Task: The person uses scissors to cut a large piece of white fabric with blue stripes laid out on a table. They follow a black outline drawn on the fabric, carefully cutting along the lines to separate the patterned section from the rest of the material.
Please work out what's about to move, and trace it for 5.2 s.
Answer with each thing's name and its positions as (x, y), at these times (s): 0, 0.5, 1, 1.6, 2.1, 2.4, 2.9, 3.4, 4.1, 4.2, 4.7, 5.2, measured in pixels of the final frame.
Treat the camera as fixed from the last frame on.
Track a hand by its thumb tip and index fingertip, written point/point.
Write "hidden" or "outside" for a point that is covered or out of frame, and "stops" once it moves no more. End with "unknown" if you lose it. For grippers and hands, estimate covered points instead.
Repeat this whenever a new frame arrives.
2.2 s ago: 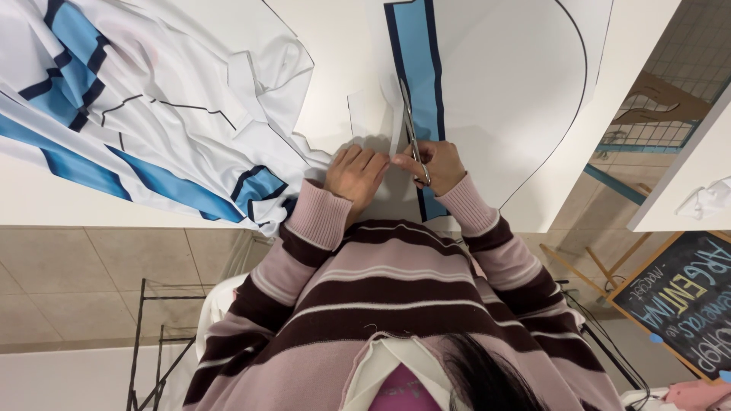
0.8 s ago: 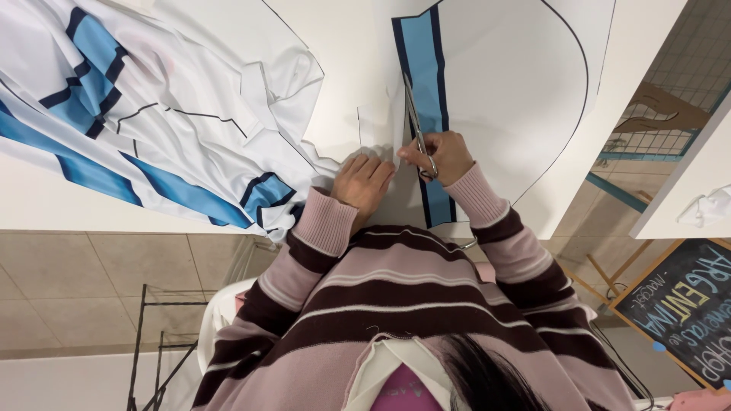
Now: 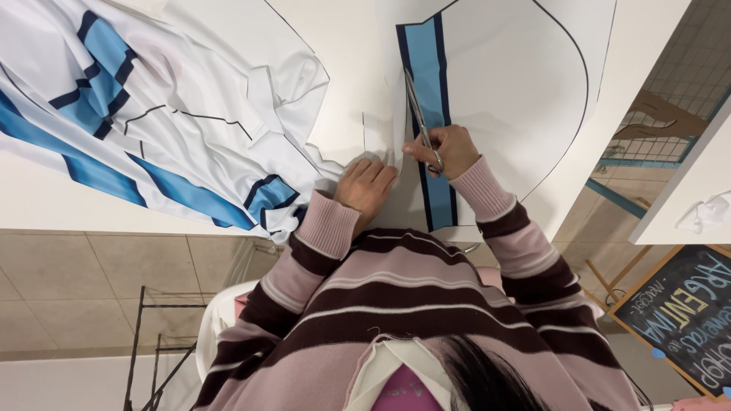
metal scissors: (421, 126) (421, 113) (424, 110) (422, 100) (417, 86) (420, 85) (430, 123) (520, 160) (576, 106) (499, 152) (390, 178) (384, 173)
white fabric panel with one blue stripe: (493, 115) (494, 118) (496, 119) (496, 116) (496, 115) (498, 115) (492, 113) (488, 97) (513, 71) (512, 74) (496, 68) (470, 67)
large crumpled white fabric with blue stripes: (167, 124) (167, 124) (167, 124) (167, 124) (167, 124) (167, 124) (156, 118) (144, 125) stops
left hand: (392, 179)/(392, 175) (392, 183)/(393, 179) (392, 183)/(393, 178) (393, 181)/(391, 179) (393, 183)/(393, 180) (392, 182)/(393, 179) (292, 96)/(281, 74) (368, 60)/(394, 23) (380, 161)/(393, 136) (379, 159)/(389, 138) (367, 160)/(377, 144) (370, 153)/(372, 142)
right hand: (401, 146)/(419, 159) (400, 131)/(416, 147) (401, 127)/(417, 143) (398, 119)/(419, 136) (396, 101)/(411, 121) (397, 104)/(418, 122) (412, 153)/(425, 143) (487, 171)/(529, 148) (530, 116)/(554, 109) (498, 148)/(485, 155) (373, 198)/(380, 202) (362, 186)/(367, 196)

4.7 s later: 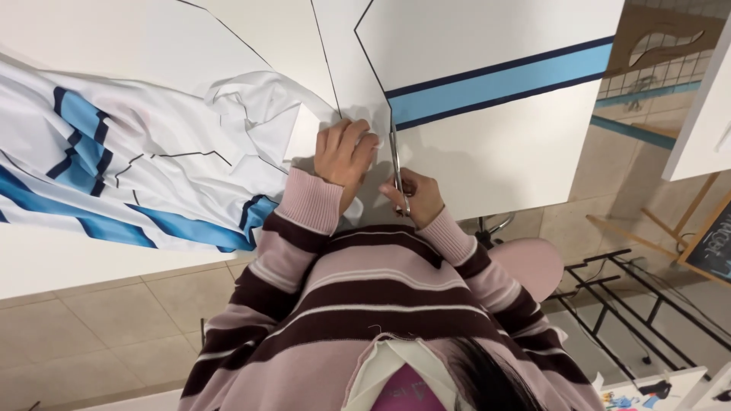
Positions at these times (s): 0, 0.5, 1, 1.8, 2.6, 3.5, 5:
metal scissors: (396, 166) (388, 163) (389, 170) (390, 159) (400, 157) (421, 152) (422, 133)
white fabric panel with one blue stripe: (480, 34) (452, 39) (450, 41) (453, 39) (464, 35) (485, 41) (493, 37)
left hand: (366, 155)/(373, 136) (367, 147)/(367, 136) (366, 146)/(365, 134) (361, 152)/(363, 138) (366, 152)/(365, 140) (371, 160)/(376, 150) (376, 160)/(381, 151)
right hand: (382, 189)/(391, 191) (367, 180)/(376, 189) (367, 184)/(379, 194) (371, 173)/(381, 187) (389, 179)/(395, 191) (407, 177)/(419, 182) (407, 162)/(421, 166)

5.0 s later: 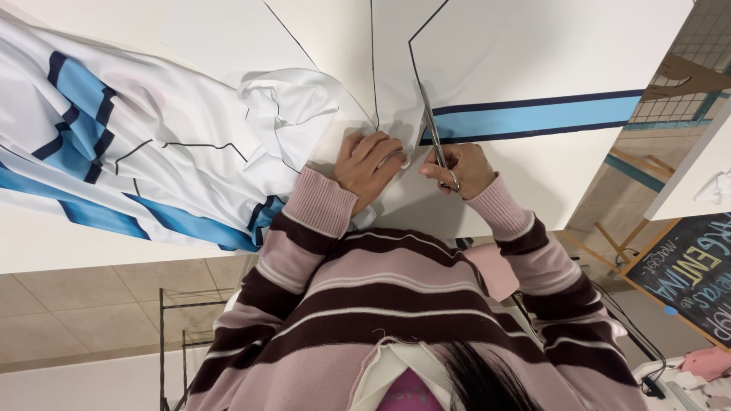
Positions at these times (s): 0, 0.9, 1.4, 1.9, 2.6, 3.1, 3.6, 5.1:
metal scissors: (436, 142) (437, 124) (437, 122) (436, 115) (437, 104) (439, 104) (525, 116) (428, 153)
white fabric panel with one blue stripe: (525, 55) (533, 56) (536, 55) (537, 54) (542, 50) (545, 52) (540, 38) (462, 20)
large crumpled white fabric with blue stripes: (158, 147) (158, 147) (158, 147) (158, 147) (158, 147) (158, 147) (164, 161) (137, 153)
left hand: (393, 166)/(400, 158) (393, 167)/(403, 160) (395, 167)/(403, 159) (399, 167)/(405, 160) (399, 167)/(405, 160) (401, 167)/(409, 161) (341, 83)/(348, 36) (393, 161)/(397, 128)
right hand: (420, 169)/(431, 174) (418, 154)/(432, 160) (419, 151)/(434, 161) (419, 144)/(433, 155) (418, 131)/(431, 142) (420, 131)/(435, 141) (494, 130)/(515, 108) (419, 178)/(423, 175)

